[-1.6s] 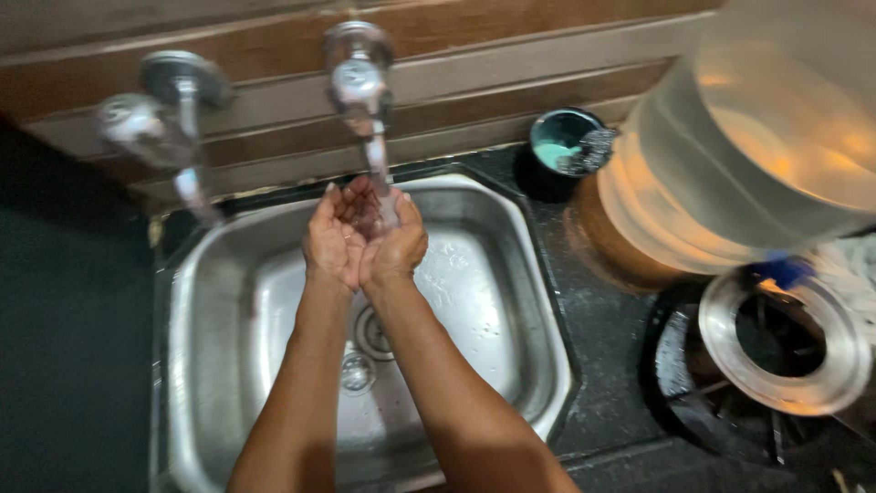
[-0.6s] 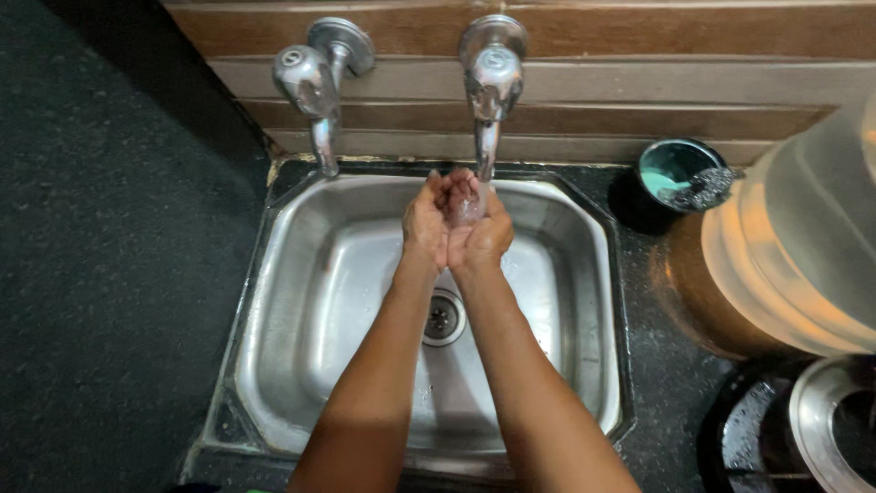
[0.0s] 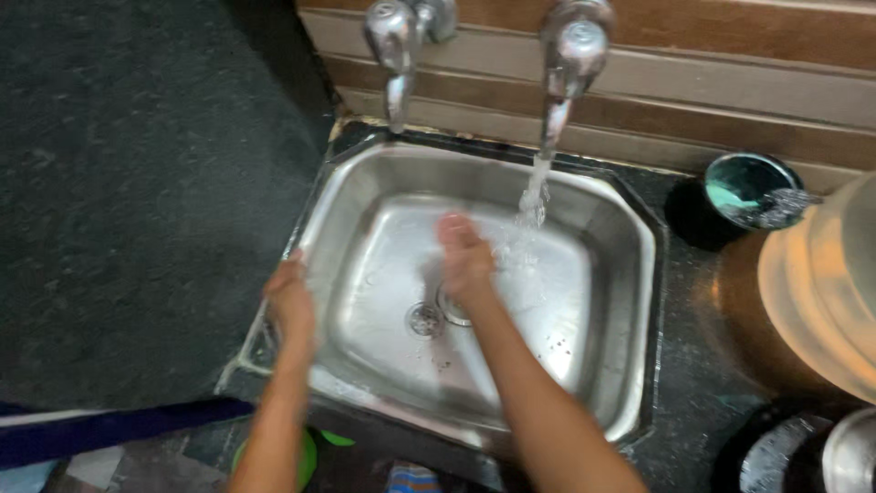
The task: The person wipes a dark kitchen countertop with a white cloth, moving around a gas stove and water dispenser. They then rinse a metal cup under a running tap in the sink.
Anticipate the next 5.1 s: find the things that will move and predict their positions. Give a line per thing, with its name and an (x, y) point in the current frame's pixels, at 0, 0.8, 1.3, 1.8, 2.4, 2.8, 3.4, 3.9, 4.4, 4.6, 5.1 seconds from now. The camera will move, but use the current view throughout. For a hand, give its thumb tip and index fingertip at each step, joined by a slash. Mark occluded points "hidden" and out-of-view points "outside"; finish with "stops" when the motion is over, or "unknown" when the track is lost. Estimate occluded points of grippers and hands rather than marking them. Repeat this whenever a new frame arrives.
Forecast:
left hand: (302, 264)/(309, 256) (327, 274)/(333, 267) (230, 310)/(249, 281) (253, 287)/(290, 267) (493, 186)/(508, 190) (494, 172)/(516, 177) (396, 260)/(420, 259) (530, 269)/(531, 259) (734, 260)/(731, 241) (756, 253)/(752, 242) (610, 321)/(606, 311)
right hand: (451, 227)/(447, 217) (350, 273)/(333, 272) (290, 361)/(275, 354) (293, 393)/(258, 377) (528, 212)/(516, 206) (551, 192)/(534, 182) (428, 284)/(405, 278) (589, 269)/(573, 242) outside unknown

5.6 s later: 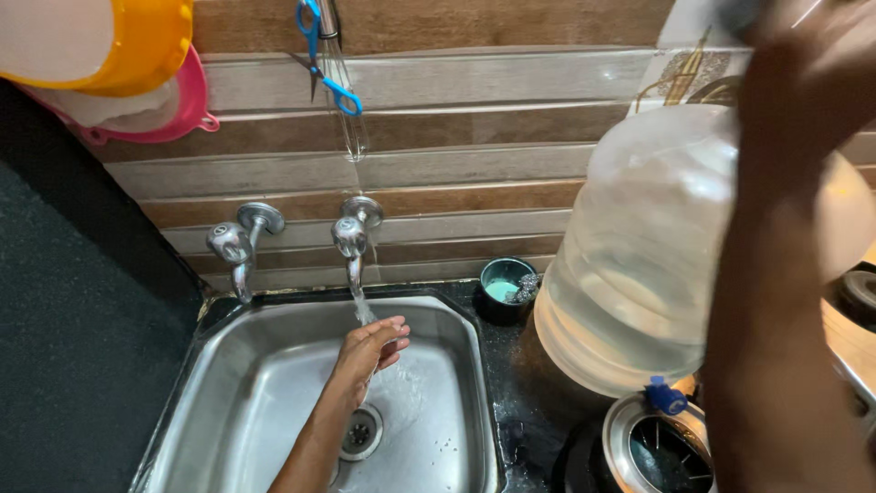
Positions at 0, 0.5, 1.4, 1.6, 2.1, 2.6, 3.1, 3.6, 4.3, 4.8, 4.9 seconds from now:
small steel cup with handle: (746, 19) (341, 315) (325, 307) (333, 305) (331, 312) (318, 400) (163, 444) (135, 392) (290, 304) (295, 388) (278, 397)
chrome tap knob: (349, 234) (349, 234) (314, 199) (320, 199) (309, 181) stops
left hand: (392, 330)/(399, 324) (349, 310)/(346, 304) (331, 209)/(312, 176) (333, 211)/(311, 180) (312, 233)/(280, 204) (192, 479)/(191, 466) (114, 468)/(128, 428) (145, 360)/(150, 313) (263, 312)/(272, 306) (262, 365)/(273, 368) (251, 349)/(264, 355)
right hand: (593, 130)/(651, 55) (374, 317)/(367, 304) (320, 332)/(332, 320) (328, 333)/(339, 323) (328, 338)/(339, 327) (314, 452)/(304, 436) (169, 466)/(166, 450) (101, 369)/(148, 365) (299, 311)/(315, 308) (293, 377)/(307, 368) (257, 379)/(294, 368)

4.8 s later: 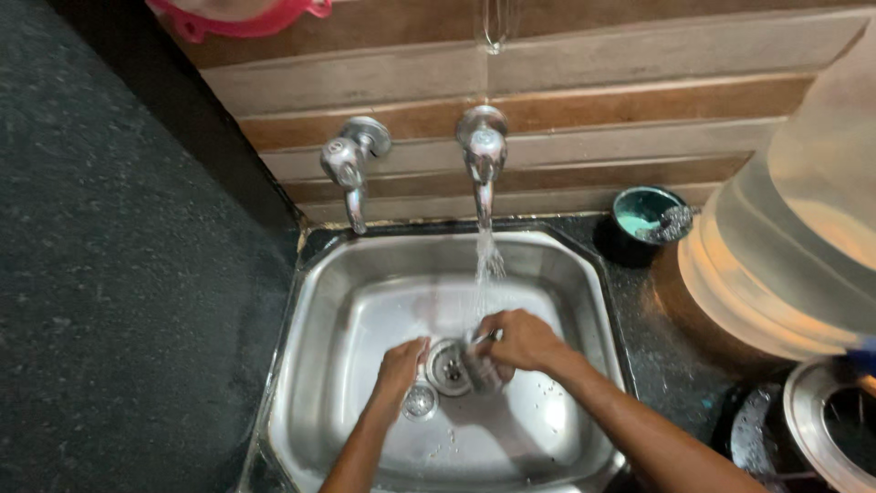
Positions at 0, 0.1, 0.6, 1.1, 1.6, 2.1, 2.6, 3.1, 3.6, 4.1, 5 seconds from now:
small steel cup with handle: (480, 362) (462, 370) (440, 319) (439, 306) (553, 343) (635, 420) (594, 397) (490, 403) (479, 263) (468, 246) (419, 439)
left hand: (421, 341)/(425, 344) (406, 326)/(414, 332) (392, 296)/(402, 303) (402, 296)/(418, 295) (512, 303)/(526, 304) (573, 410)/(569, 411) (465, 437)/(454, 438) (382, 439)/(367, 435) (421, 333)/(423, 330) (429, 391)/(425, 392) (378, 451)/(370, 452)
right hand: (473, 351)/(478, 343) (438, 353)/(465, 343) (430, 316)/(451, 312) (445, 319)/(446, 305) (559, 331)/(558, 324) (607, 422)/(624, 405) (582, 405)/(572, 397) (482, 401)/(476, 386) (477, 269)/(487, 261) (468, 251)/(477, 242) (408, 440)/(410, 422)

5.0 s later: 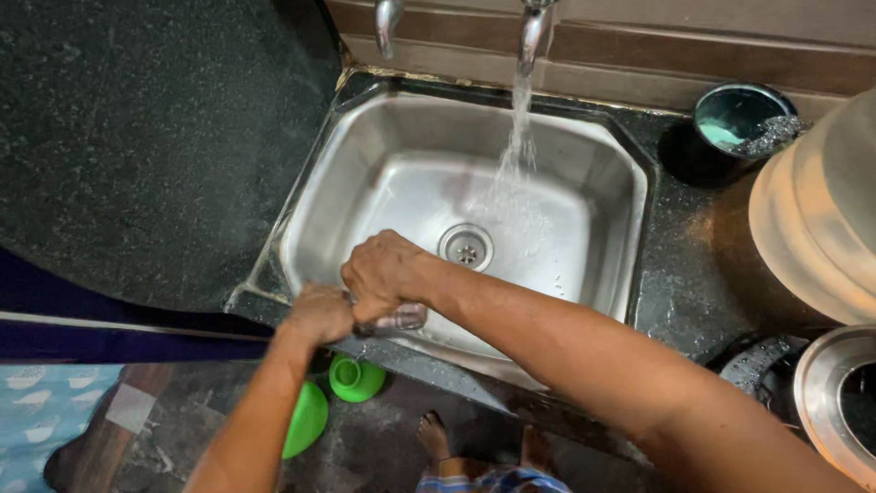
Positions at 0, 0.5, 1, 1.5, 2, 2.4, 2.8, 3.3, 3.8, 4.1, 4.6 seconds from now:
small steel cup with handle: (391, 315) (505, 308) (500, 271) (501, 133) (501, 109) (515, 83) (550, 72) (590, 321) (544, 213) (485, 147) (526, 121)
left hand: (350, 315)/(343, 314) (401, 329)/(399, 325) (396, 305)/(392, 298) (426, 218)/(428, 209) (464, 206)/(468, 205) (486, 161)/(489, 171) (496, 120)/(504, 118) (570, 271)/(572, 270) (499, 195)/(515, 194) (446, 152)/(458, 142) (430, 216)/(438, 208)
right hand: (378, 313)/(386, 296) (497, 298)/(497, 295) (482, 265)/(493, 250) (500, 140)/(510, 129) (505, 132)/(512, 120) (520, 114)/(523, 98) (550, 96)/(554, 79) (605, 282)/(613, 299) (555, 203)/(563, 213) (489, 159)/(500, 143) (521, 146)/(539, 130)

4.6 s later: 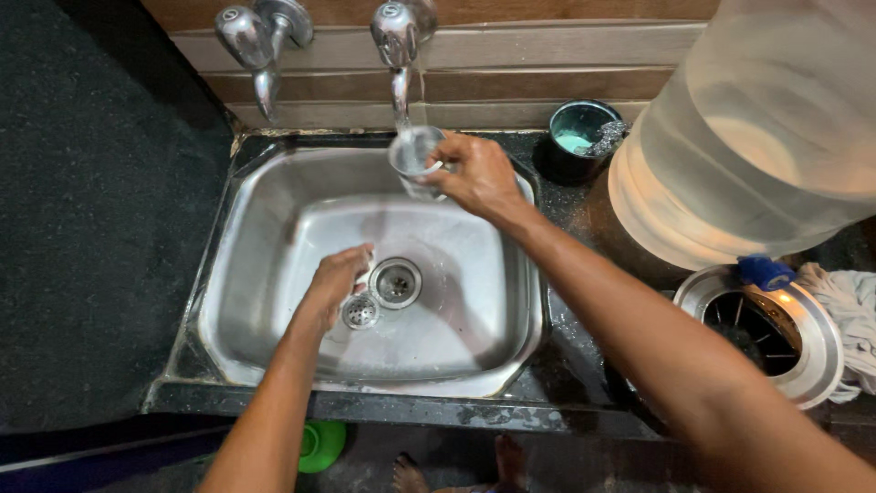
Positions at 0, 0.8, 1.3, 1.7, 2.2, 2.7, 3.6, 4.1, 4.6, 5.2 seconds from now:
small steel cup with handle: (420, 162) (398, 287) (391, 189) (419, 248) (286, 209) (384, 196) (419, 359) (430, 247) (397, 188) (432, 130)
left hand: (364, 257)/(372, 248) (293, 319)/(295, 303) (365, 262)/(367, 259) (372, 263)/(385, 268) (279, 196)/(290, 200) (360, 212)/(367, 221) (380, 367)/(374, 355) (276, 342)/(254, 330) (304, 284)/(290, 275) (410, 145)/(411, 135)
right hand: (421, 183)/(433, 166) (379, 276)/(398, 260) (385, 199)/(402, 186) (432, 256)/(435, 237) (269, 173)/(309, 185) (393, 208)/(400, 191) (397, 365)/(393, 353) (423, 248)/(435, 234) (392, 196)/(403, 189) (442, 153)/(442, 144)

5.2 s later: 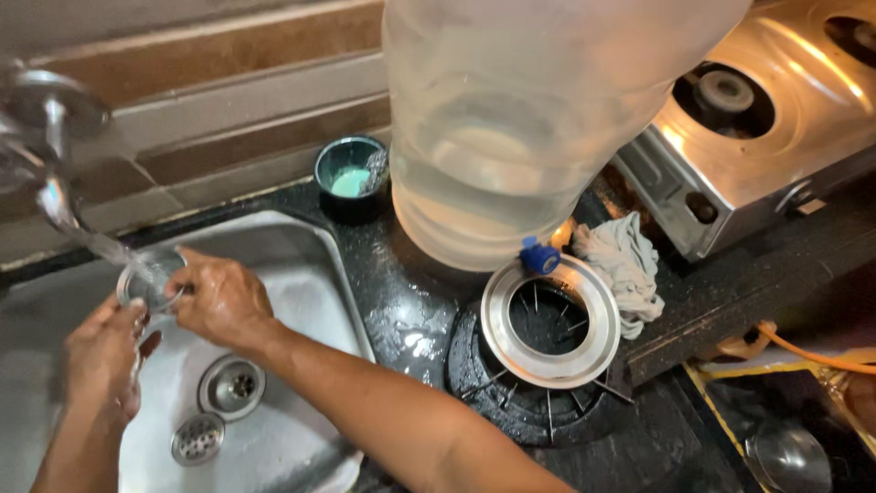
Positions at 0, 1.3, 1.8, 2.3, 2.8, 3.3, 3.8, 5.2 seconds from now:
small steel cup with handle: (153, 281) hidden hidden outside (148, 335) (142, 289) (176, 280) outside
left hand: (141, 303)/(141, 285) outside outside outside (105, 350)/(86, 325) (34, 251)/(81, 230) (94, 228)/(123, 223) outside
right hand: (183, 300)/(179, 287) outside outside outside/(16, 460) (150, 350)/(169, 325) (115, 223)/(164, 251) (147, 218)/(208, 246) outside

